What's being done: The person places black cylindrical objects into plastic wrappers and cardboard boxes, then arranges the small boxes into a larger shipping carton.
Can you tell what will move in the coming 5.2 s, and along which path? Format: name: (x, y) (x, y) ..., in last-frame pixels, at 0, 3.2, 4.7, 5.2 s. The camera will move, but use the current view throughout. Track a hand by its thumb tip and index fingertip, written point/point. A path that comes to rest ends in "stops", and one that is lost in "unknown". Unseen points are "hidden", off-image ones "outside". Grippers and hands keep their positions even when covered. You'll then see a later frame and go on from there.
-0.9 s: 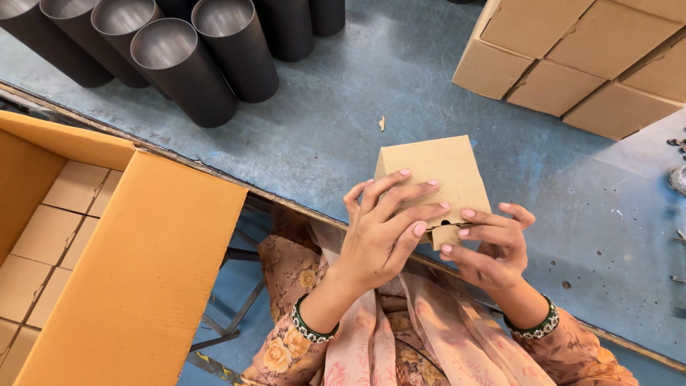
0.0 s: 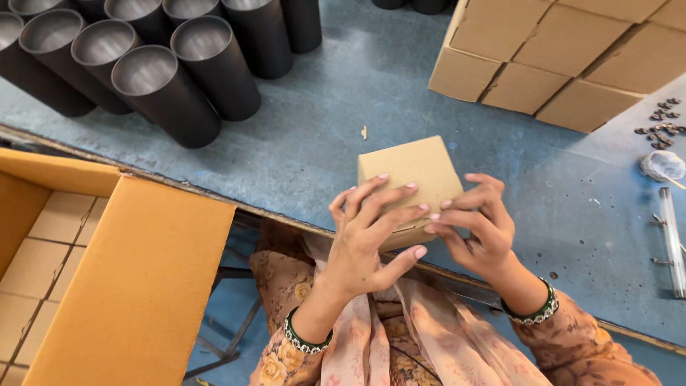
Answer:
small brown cardboard box: (409, 188) hidden (579, 154) (579, 154)
small brown cardboard box: (38, 332) (21, 356) outside (399, 196)
left hand: (422, 252)/(422, 211) (99, 322)/(16, 312) outside (413, 204)/(391, 132)
right hand: (425, 229)/(438, 219) (398, 247)/(402, 218) (378, 256)/(381, 224) (393, 259)/(438, 213)

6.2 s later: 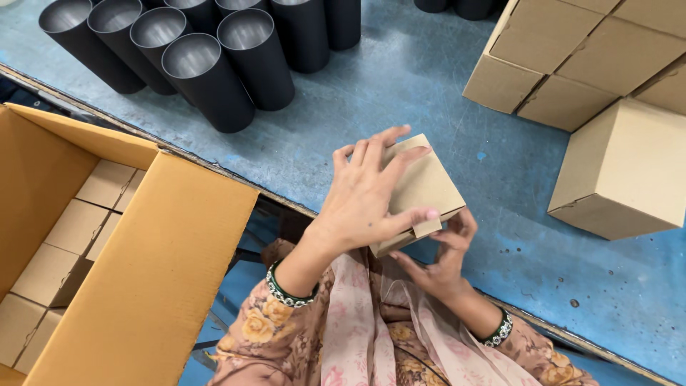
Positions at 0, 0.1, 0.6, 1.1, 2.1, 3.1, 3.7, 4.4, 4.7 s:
small brown cardboard box: (416, 195) (414, 194) (413, 187) (420, 199) (409, 200) (398, 205) (405, 199) stops
left hand: (430, 208)/(421, 149) (417, 192)/(418, 148) (420, 232)/(416, 157) (427, 208)/(422, 138) (384, 141)/(392, 135) (403, 224)/(411, 175) (410, 210)/(420, 160) (399, 233)/(420, 181) (351, 212)/(357, 192)
right hand: (392, 251)/(434, 227) (395, 251)/(448, 219) (424, 243)/(434, 251) (417, 250)/(435, 259) (419, 271)/(431, 262) (418, 240)/(402, 170) (437, 232)/(421, 184) (497, 202)/(476, 174) (494, 198)/(468, 170)

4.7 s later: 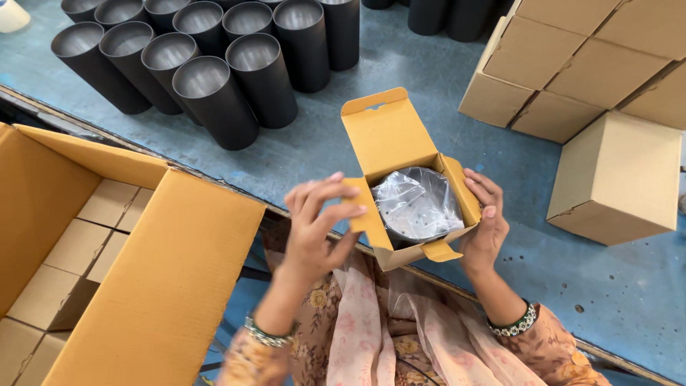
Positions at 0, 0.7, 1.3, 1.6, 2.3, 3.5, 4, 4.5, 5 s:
small brown cardboard box: (414, 212) (418, 211) (417, 217) (416, 218) (419, 217) (417, 211) (392, 218) (395, 211) (402, 230)
black cylinder: (416, 206) (416, 206) (416, 206) (416, 206) (442, 209) (424, 209) (392, 206) (370, 193) (399, 193)
clear plastic bag: (416, 204) (416, 204) (426, 232) (420, 234) (450, 214) (432, 213) (393, 209) (380, 199) (430, 194)
left hand: (358, 224)/(364, 205) (369, 208)/(373, 179) (374, 213)/(379, 210) (375, 240)/(379, 238) (417, 214)/(409, 212) (439, 220)/(432, 217) (409, 226)/(407, 217) (363, 219)/(349, 212) (363, 219)/(331, 206)
right hand: (493, 209)/(466, 184) (489, 196)/(485, 178) (443, 213)/(422, 203) (444, 219)/(424, 220) (495, 188)/(499, 193) (454, 245)/(450, 148) (409, 250)/(425, 166) (397, 245)/(416, 159) (425, 203)/(474, 129)

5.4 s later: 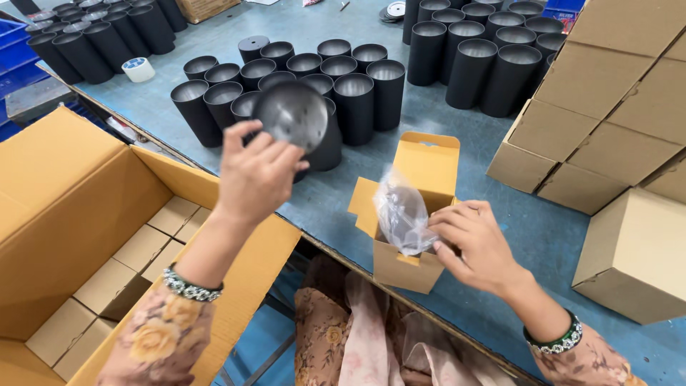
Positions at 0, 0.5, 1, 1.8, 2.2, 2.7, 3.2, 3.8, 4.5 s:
small brown cardboard box: (414, 238) (417, 234) (422, 228) (415, 228) (413, 229) (404, 227) (403, 225) (399, 222) (396, 228)
black cylinder: (300, 127) (328, 161) (330, 152) stops
clear plastic bag: (403, 214) (408, 216) (416, 211) (408, 212) (408, 212) hidden hidden hidden hidden
left hand: (305, 158)/(296, 154) (333, 165)/(328, 158) (397, 199)/(405, 181) (367, 189)/(383, 181) (390, 204)/(396, 184) (407, 243)/(408, 226) (403, 246)/(408, 233) (395, 243)/(399, 230) (390, 253)/(399, 245)
right hand: (439, 245)/(431, 235) (425, 262)/(442, 247) (428, 255)/(448, 242) (474, 212)/(454, 203) (428, 216)/(430, 187) (426, 211)/(420, 194) (454, 217)/(424, 199) (426, 249)/(421, 210) (424, 249)/(421, 230)

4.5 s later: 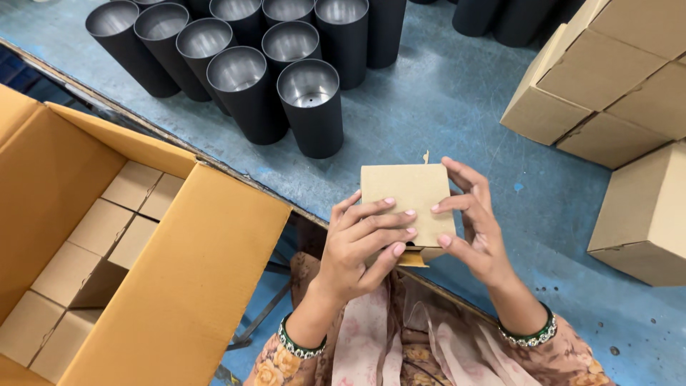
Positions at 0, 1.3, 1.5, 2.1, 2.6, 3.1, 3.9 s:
small brown cardboard box: (405, 210) (400, 205) (401, 205) (404, 204) (450, 217) (578, 196) (599, 172)
left hand: (400, 244)/(411, 233) (383, 228)/(400, 222) (384, 230)/(401, 223) (388, 227)/(404, 220) (397, 267)/(417, 246) (405, 218)/(411, 216) (407, 227)/(406, 223)
right hand: (440, 235)/(436, 210) (403, 259)/(404, 241) (403, 254)/(407, 243) (410, 235)/(420, 229) (450, 270)/(433, 199) (516, 269)/(527, 223) (512, 200)/(539, 174)

